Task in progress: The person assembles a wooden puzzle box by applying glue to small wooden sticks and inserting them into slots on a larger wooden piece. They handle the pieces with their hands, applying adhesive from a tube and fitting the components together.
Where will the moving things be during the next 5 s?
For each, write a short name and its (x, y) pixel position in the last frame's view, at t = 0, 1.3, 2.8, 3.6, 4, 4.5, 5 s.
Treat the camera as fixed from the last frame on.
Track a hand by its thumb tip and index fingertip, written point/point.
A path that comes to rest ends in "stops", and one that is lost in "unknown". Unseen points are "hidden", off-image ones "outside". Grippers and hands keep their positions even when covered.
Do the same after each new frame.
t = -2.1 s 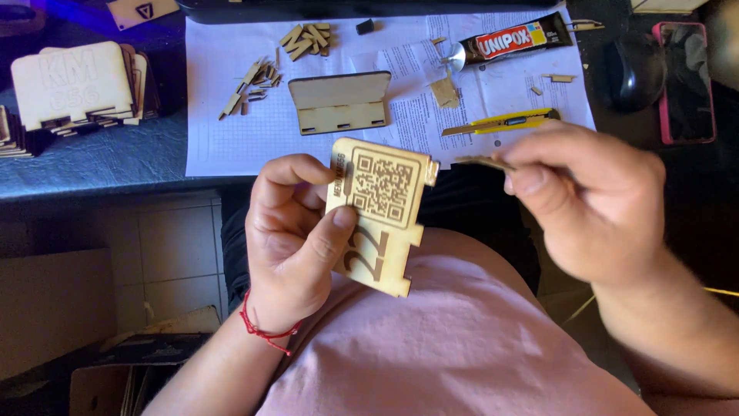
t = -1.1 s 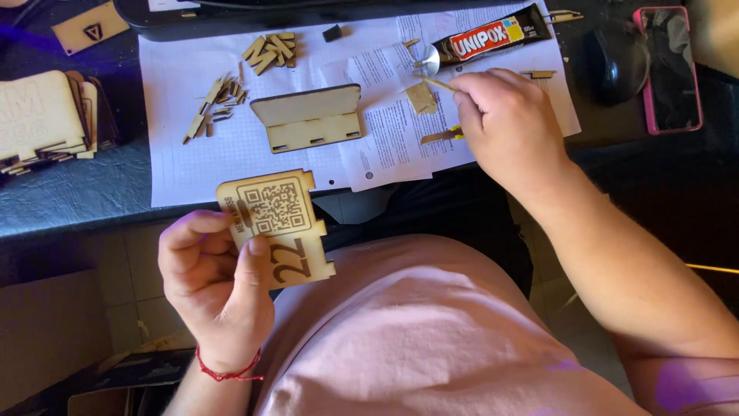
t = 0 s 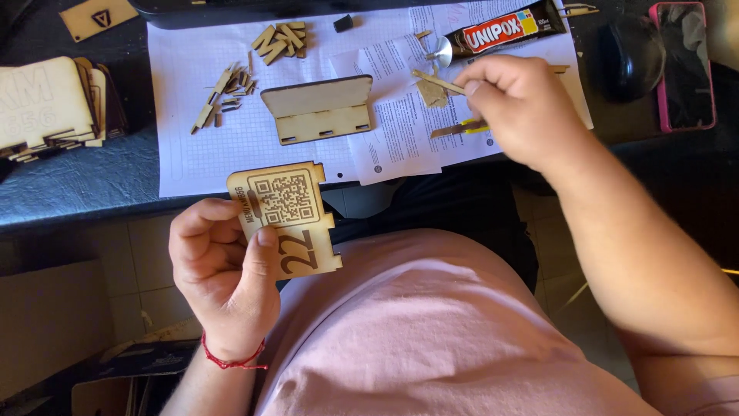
wooden panel with QR code and number 22: (286, 222) (317, 205) (332, 204) (351, 207) (349, 209) (343, 206) (343, 204)
thin wooden glue applicator stick: (446, 86) (572, 138) (439, 204) (428, 226) (442, 218) (449, 200) (453, 208)
left hand: (264, 231)/(229, 214) (290, 211)/(263, 188) (302, 211)/(271, 187) (318, 207)/(292, 174) (320, 215)/(290, 189) (314, 213)/(285, 190) (314, 210)/(285, 184)
right hand: (470, 85)/(453, 90) (604, 158)/(537, 166) (465, 206)/(461, 190) (440, 223)/(432, 221) (464, 213)/(463, 200) (478, 183)/(473, 187) (477, 202)/(467, 197)

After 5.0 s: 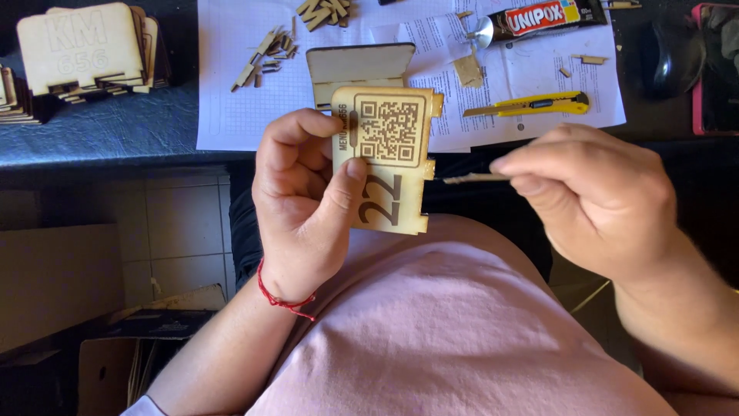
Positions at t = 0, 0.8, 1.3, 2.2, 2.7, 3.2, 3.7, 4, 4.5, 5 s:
wooden panel with QR code and number 22: (383, 161) (391, 156) (389, 153) (388, 148) (386, 144) (384, 142) (381, 142) (333, 146) (301, 163) (300, 162)
thin wooden glue applicator stick: (487, 177) (456, 213) (472, 174) (470, 203) (461, 204) (467, 199) (480, 162) (509, 77) (480, 57) (472, 69)
left hand: (355, 163)/(329, 136) (361, 151)/(344, 117) (362, 161)/(335, 134) (361, 151)/(335, 124) (361, 147)/(334, 121) (363, 144)/(337, 118) (357, 143)/(332, 116) (309, 148)/(274, 123) (278, 167)/(243, 142) (277, 166)/(241, 141)
right hand: (513, 171)/(503, 167) (474, 217)/(453, 217) (492, 168)/(487, 160) (509, 185)/(494, 192) (492, 188)/(477, 193) (499, 187)/(495, 185) (505, 150)/(506, 157) (529, 92)/(520, 75) (494, 70)/(480, 54) (494, 78)/(476, 70)

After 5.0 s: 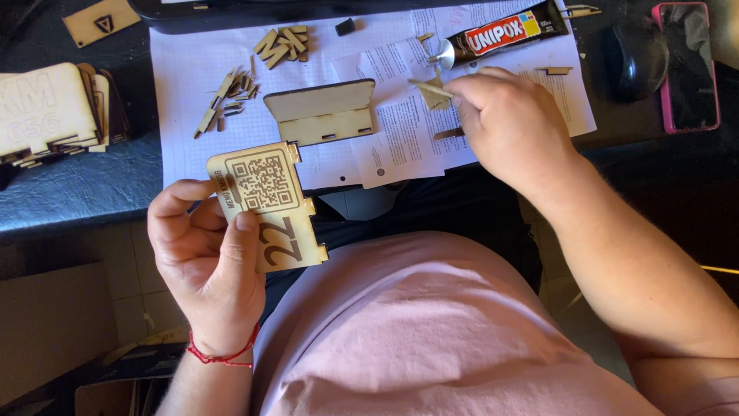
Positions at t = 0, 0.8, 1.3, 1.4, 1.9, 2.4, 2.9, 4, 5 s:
wooden panel with QR code and number 22: (269, 208) (272, 214) (271, 213) (271, 214) (271, 215) (280, 215) (317, 210) (332, 202) (366, 221)
thin wooden glue applicator stick: (439, 91) (456, 81) (449, 84) (447, 95) (464, 83) (476, 101) (453, 192) (419, 235) (432, 249)
left hand: (245, 215)/(205, 195) (248, 220)/(210, 199) (247, 220)/(210, 200) (250, 220)/(210, 200) (248, 221)/(210, 201) (256, 221)/(221, 201) (290, 214)/(259, 192) (306, 206)/(278, 179) (340, 215)/(324, 173)
right hand: (461, 99)/(444, 92) (480, 92)/(465, 85) (467, 96)/(453, 80) (463, 107)/(453, 98) (481, 95)/(469, 81) (499, 106)/(495, 95) (483, 188)/(482, 183) (451, 208)/(444, 223) (448, 234)/(441, 227)

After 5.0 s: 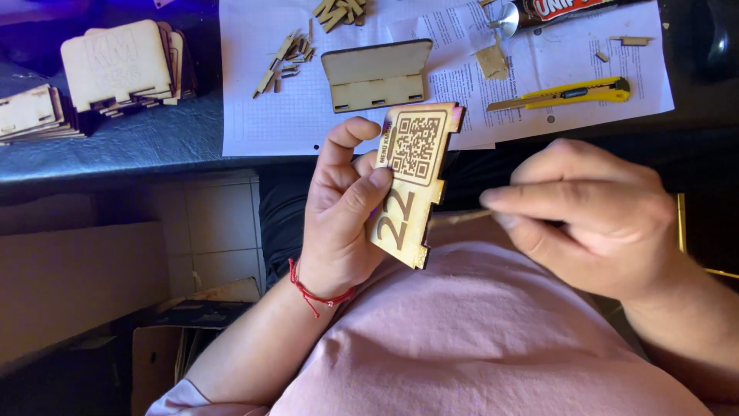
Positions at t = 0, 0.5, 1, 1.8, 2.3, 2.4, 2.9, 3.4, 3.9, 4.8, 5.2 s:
wooden panel with QR code and number 22: (410, 184) (414, 183) (414, 185) (427, 202) (432, 208) (434, 211) (443, 221) (447, 226) (448, 228) (451, 231) (452, 232)
thin wooden glue applicator stick: (476, 215) (489, 204) (516, 180) (489, 204) (490, 206) (493, 211) (506, 221) (511, 230) (512, 235) (516, 246) (515, 250)
left hand: (385, 175)/(373, 134) (391, 175)/(384, 138) (393, 179)/(386, 141) (402, 187)/(396, 148) (408, 192)/(404, 152) (409, 193)/(403, 154) (416, 201)/(411, 159) (418, 207)/(413, 165) (418, 207)/(413, 167) (421, 210)/(416, 169) (423, 214)/(417, 171)
right hand: (494, 202)/(488, 192) (520, 194)/(521, 189) (537, 180)/(542, 170) (497, 205)/(501, 194) (496, 210)/(500, 199) (504, 212)/(507, 202) (513, 222)/(514, 212) (523, 227)/(524, 218) (526, 229)/(526, 223) (528, 240)/(529, 229) (526, 243)/(528, 232)

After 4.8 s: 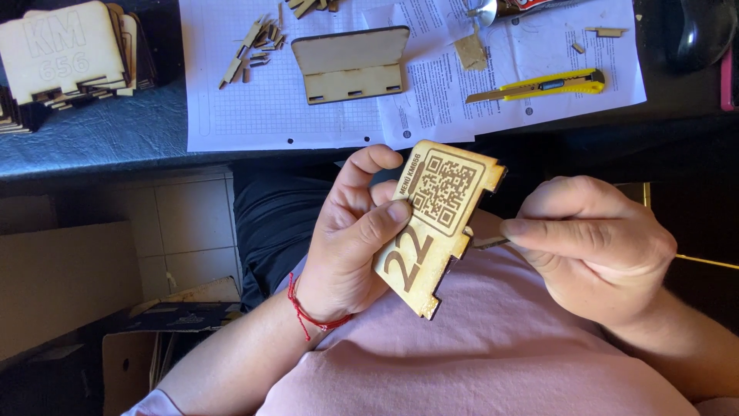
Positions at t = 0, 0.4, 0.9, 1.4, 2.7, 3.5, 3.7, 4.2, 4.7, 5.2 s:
wooden panel with QR code and number 22: (434, 228) (435, 229) (437, 231) (434, 229) (433, 238) (439, 244) stops
thin wooden glue applicator stick: (499, 242) (498, 246) (498, 251) (504, 249) (514, 249) (510, 249) (514, 247) (517, 252) (512, 257) (511, 260)
left hand: (403, 207)/(397, 164) (405, 211)/(398, 166) (407, 213)/(403, 170) (404, 211)/(400, 168) (406, 219)/(405, 173) (411, 225)/(409, 175) stops
right hand: (511, 235)/(512, 224) (509, 238)/(512, 227) (517, 228)/(516, 235) (520, 231)/(522, 235) (536, 228)/(534, 223) (533, 235)/(529, 222) (534, 235)/(533, 221) (540, 244)/(534, 228) (532, 254)/(523, 231) (523, 260)/(521, 241)

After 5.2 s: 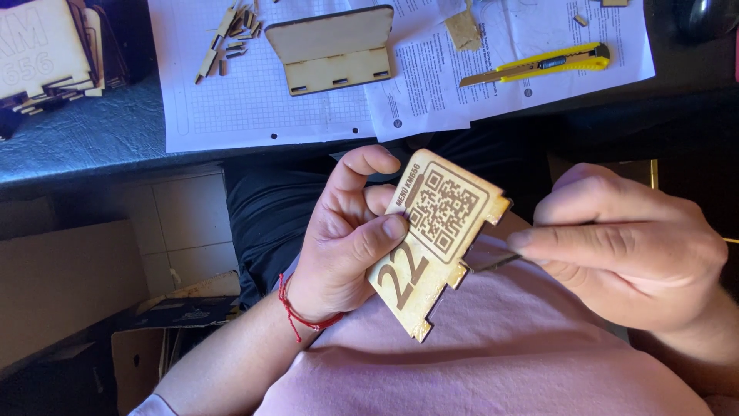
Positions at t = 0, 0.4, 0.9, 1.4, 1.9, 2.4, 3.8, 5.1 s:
wooden panel with QR code and number 22: (434, 242) (433, 240) (426, 237) (425, 235) (404, 230) (372, 210) (349, 120) (344, 55)
thin wooden glue applicator stick: (508, 259) (516, 228) (518, 211) (512, 203) (534, 200) hidden hidden hidden
left hand: (401, 225)/(393, 171) (401, 222)/(391, 168) (396, 218)/(392, 168) (399, 215)/(399, 168) (383, 207)/(381, 161) (354, 190)/(344, 146) (325, 121)/(322, 74) (250, 28)/outside
right hand: (520, 258)/(518, 239) (538, 224)/(541, 208) (531, 216)/(532, 194) (527, 195)/(539, 188) (550, 206)/(557, 193) (675, 150)/(660, 161) (428, 94)/outside (391, 7)/(386, 1)

